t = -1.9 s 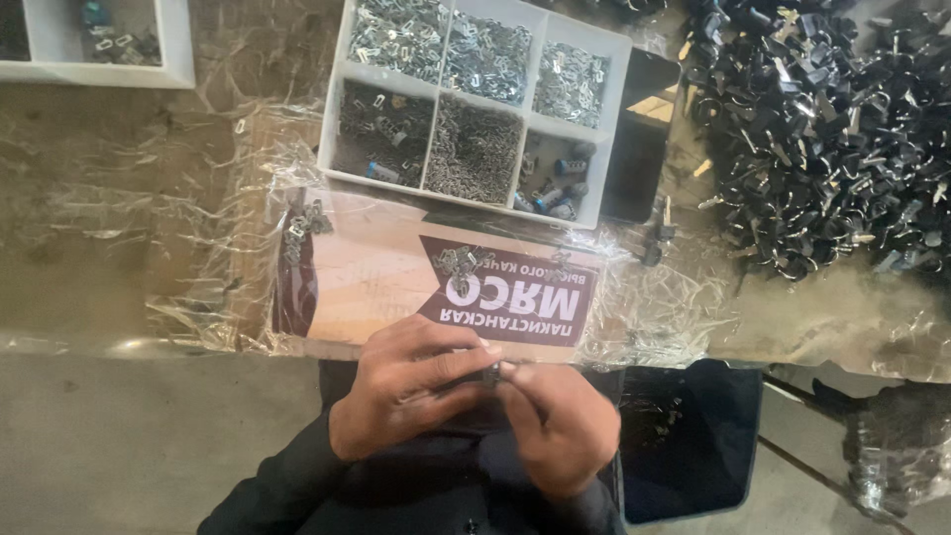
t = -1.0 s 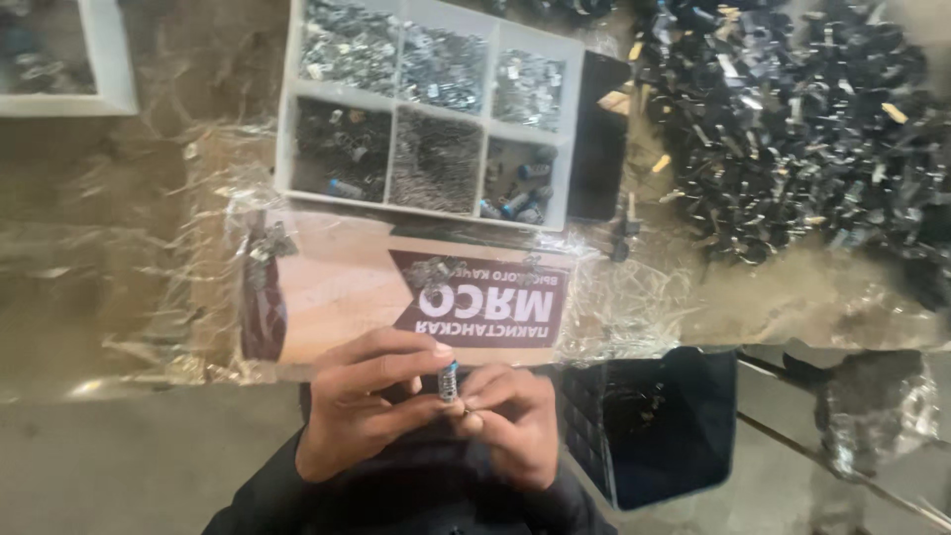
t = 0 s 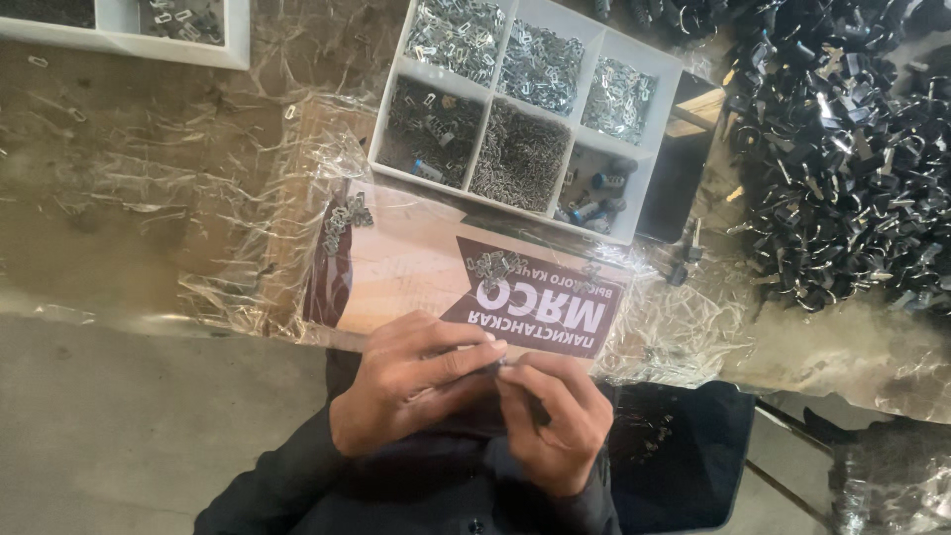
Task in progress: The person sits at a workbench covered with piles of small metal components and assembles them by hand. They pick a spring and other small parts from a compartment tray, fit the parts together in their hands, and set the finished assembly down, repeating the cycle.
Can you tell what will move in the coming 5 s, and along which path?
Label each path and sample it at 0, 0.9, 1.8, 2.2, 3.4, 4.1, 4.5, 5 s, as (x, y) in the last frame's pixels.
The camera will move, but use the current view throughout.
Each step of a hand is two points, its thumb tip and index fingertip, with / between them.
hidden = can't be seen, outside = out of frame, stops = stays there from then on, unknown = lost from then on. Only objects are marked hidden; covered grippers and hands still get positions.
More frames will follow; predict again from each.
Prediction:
blue-capped metal lock cylinder: (495, 370) (486, 369) (497, 378) (497, 366) (518, 351) hidden hidden hidden
black-headed keys on a ring: (681, 257) (681, 257) (681, 257) (681, 257) (568, 354) hidden hidden hidden
left hand: (483, 385)/(495, 348) (486, 391)/(486, 347) (494, 401)/(497, 353) (483, 390)/(491, 342) (508, 360)/(527, 336) (443, 338)/(425, 307) (424, 314)/(415, 281) (447, 310)/(441, 276)
right hand: (507, 374)/(517, 368) (529, 392)/(532, 387) (512, 387)/(515, 374) (514, 376)/(529, 332) (562, 365)/(571, 347) (612, 237)/(602, 214) (688, 220)/(711, 197) (742, 87)/(749, 89)

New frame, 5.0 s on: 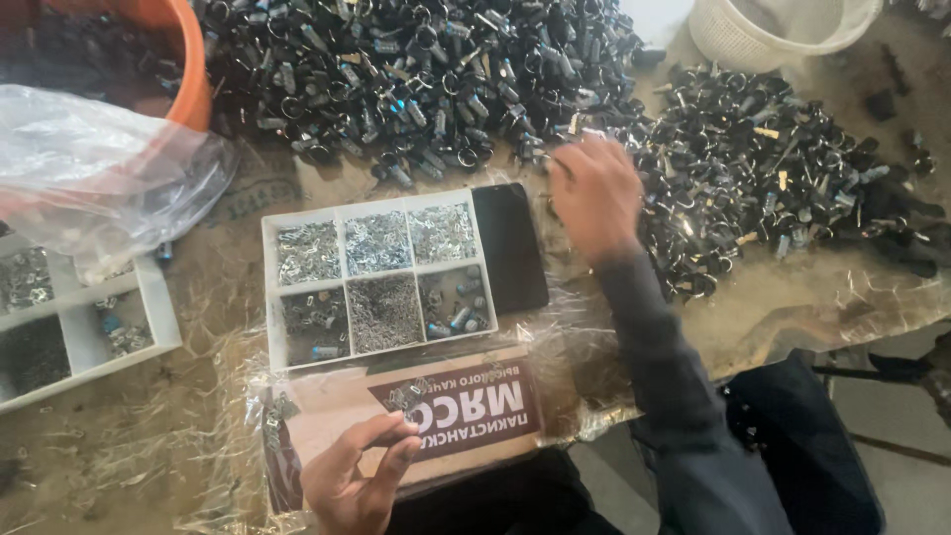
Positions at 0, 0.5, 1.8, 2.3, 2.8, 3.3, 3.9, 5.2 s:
black-headed keys on a ring: hidden (509, 433) (561, 342) (563, 330) stops
blue-capped metal lock cylinder: hidden hidden hidden (455, 368) (389, 312) (392, 321) (400, 324) (386, 317)
left hand: (414, 442)/(396, 415) (485, 446)/(493, 413) (457, 347)/(477, 326) (449, 395)/(439, 358) (397, 330)/(377, 295) (397, 335)/(379, 301) (400, 341)/(389, 307) (396, 332)/(370, 298)
right hand: (550, 165)/(556, 163) (496, 439)/(502, 425) (554, 357)/(559, 324) (460, 389)/(468, 370) (416, 297)/(416, 284) (415, 318)/(412, 313) (427, 315)/(425, 316) (414, 303)/(405, 288)

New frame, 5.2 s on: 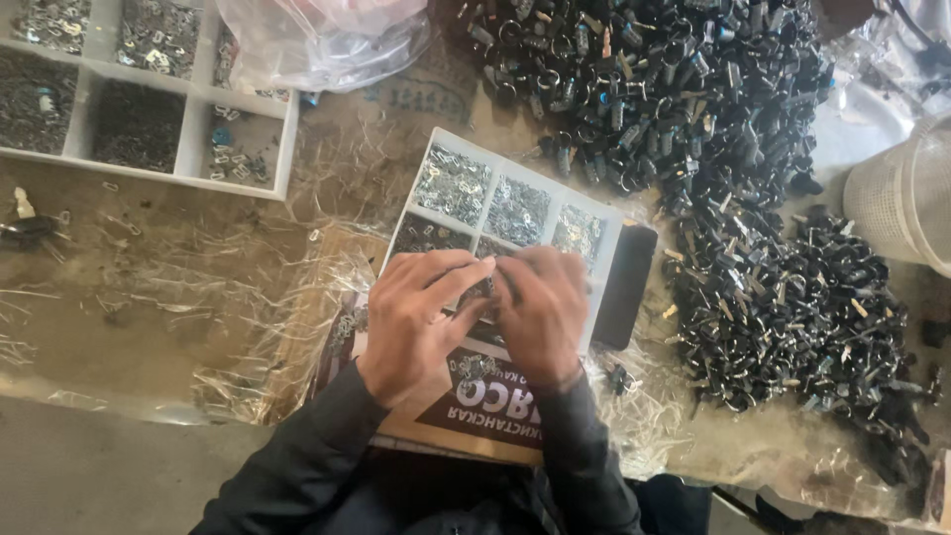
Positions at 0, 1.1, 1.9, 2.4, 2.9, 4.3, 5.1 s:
right hand: (501, 279)/(506, 264) (505, 287)/(510, 275) (501, 293)/(515, 276) (510, 270)/(517, 264) (505, 289)/(506, 283) (508, 290)/(506, 287) (505, 299)/(507, 295)

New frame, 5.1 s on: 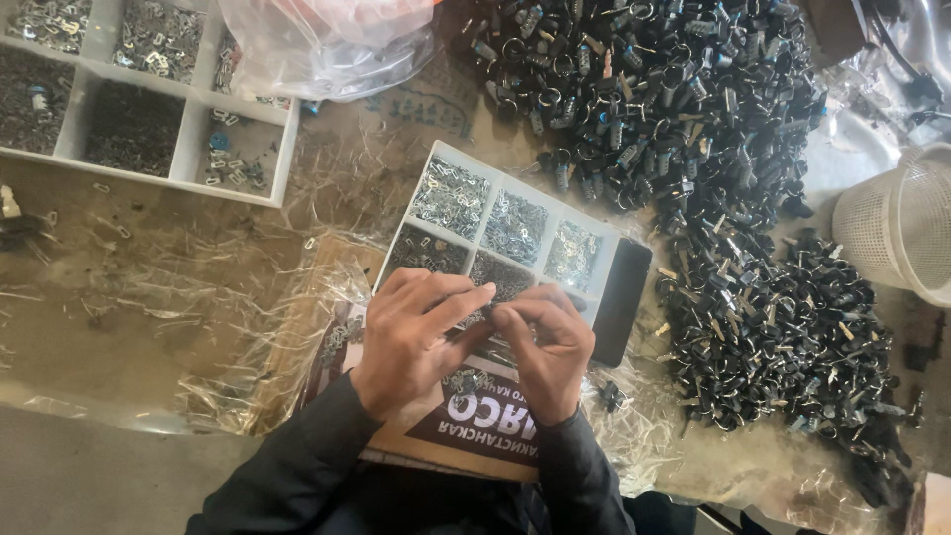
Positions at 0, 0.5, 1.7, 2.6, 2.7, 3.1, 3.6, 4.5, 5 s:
blue-capped metal lock cylinder: (489, 308) (485, 296) (482, 306) (420, 342) (362, 346) (258, 420) (386, 465) (467, 496) (472, 485)
left hand: (490, 324)/(489, 288) (481, 316)/(486, 271) (482, 322)/(486, 282) (436, 367)/(424, 314) (383, 376)/(353, 321) (285, 437)/(246, 398) (393, 480)/(386, 442) (460, 515)/(474, 468) (459, 505)/(484, 468)
right hand: (499, 313)/(502, 309) (501, 290)/(504, 276) (514, 298)/(508, 298) (501, 395)/(523, 366) (437, 434)/(450, 410) (331, 397)/(380, 322) (427, 462)/(436, 447) (476, 485)/(483, 480) (472, 486)/(485, 468)

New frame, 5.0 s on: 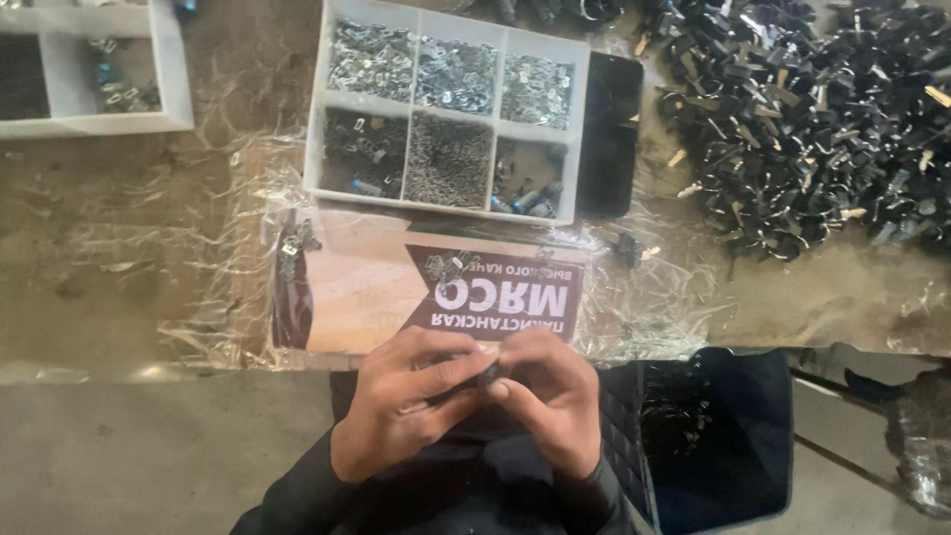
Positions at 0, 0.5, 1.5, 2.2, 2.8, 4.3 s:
blue-capped metal lock cylinder: (489, 374) (472, 358) (509, 375) (514, 372) (493, 357) (513, 383)
left hand: (484, 398)/(493, 352) (472, 377)/(474, 335) (502, 392)/(506, 348) (498, 385)/(511, 351) (496, 377)/(494, 339) (507, 404)/(511, 356)
right hand: (496, 379)/(504, 358) (495, 333)/(541, 281) (527, 380)/(531, 371) (523, 370)/(530, 359) (532, 353)/(567, 314) (528, 380)/(538, 375)

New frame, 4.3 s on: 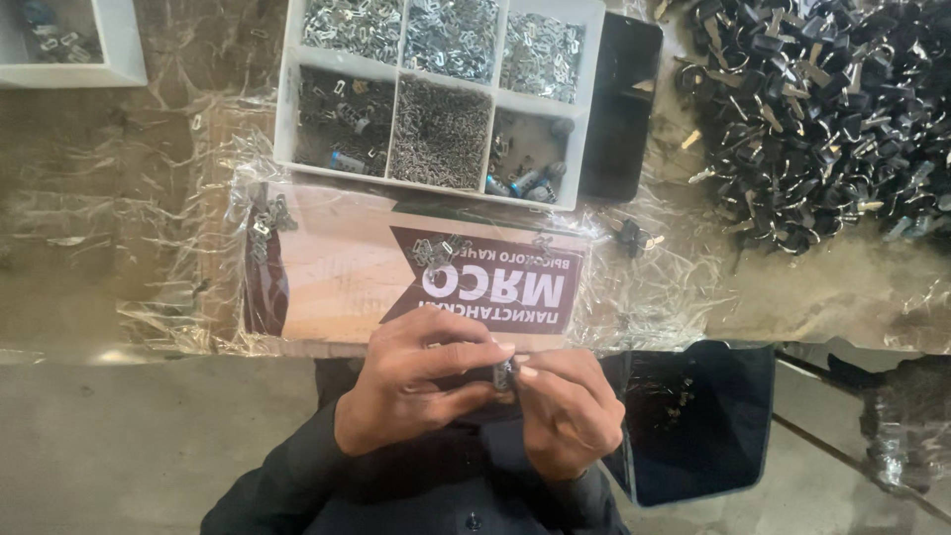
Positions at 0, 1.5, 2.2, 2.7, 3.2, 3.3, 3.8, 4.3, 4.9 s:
blue-capped metal lock cylinder: (502, 374) (434, 348) (453, 347) (445, 348) (480, 369) (484, 370) (484, 368) (477, 364) (466, 354)
left hand: (495, 394)/(501, 347) (442, 372)/(429, 325) (457, 367)/(445, 322) (453, 369)/(444, 320) (483, 389)/(479, 343) (486, 391)/(485, 347) (487, 390)/(484, 341) (484, 384)/(477, 336) (471, 373)/(464, 327)
right hand: (517, 369)/(529, 366) (475, 312)/(490, 270) (484, 331)/(480, 312) (475, 342)/(492, 290) (519, 374)/(519, 365) (513, 358)/(518, 349) (529, 347)/(527, 338) (498, 327)/(502, 304) (482, 357)/(497, 309)

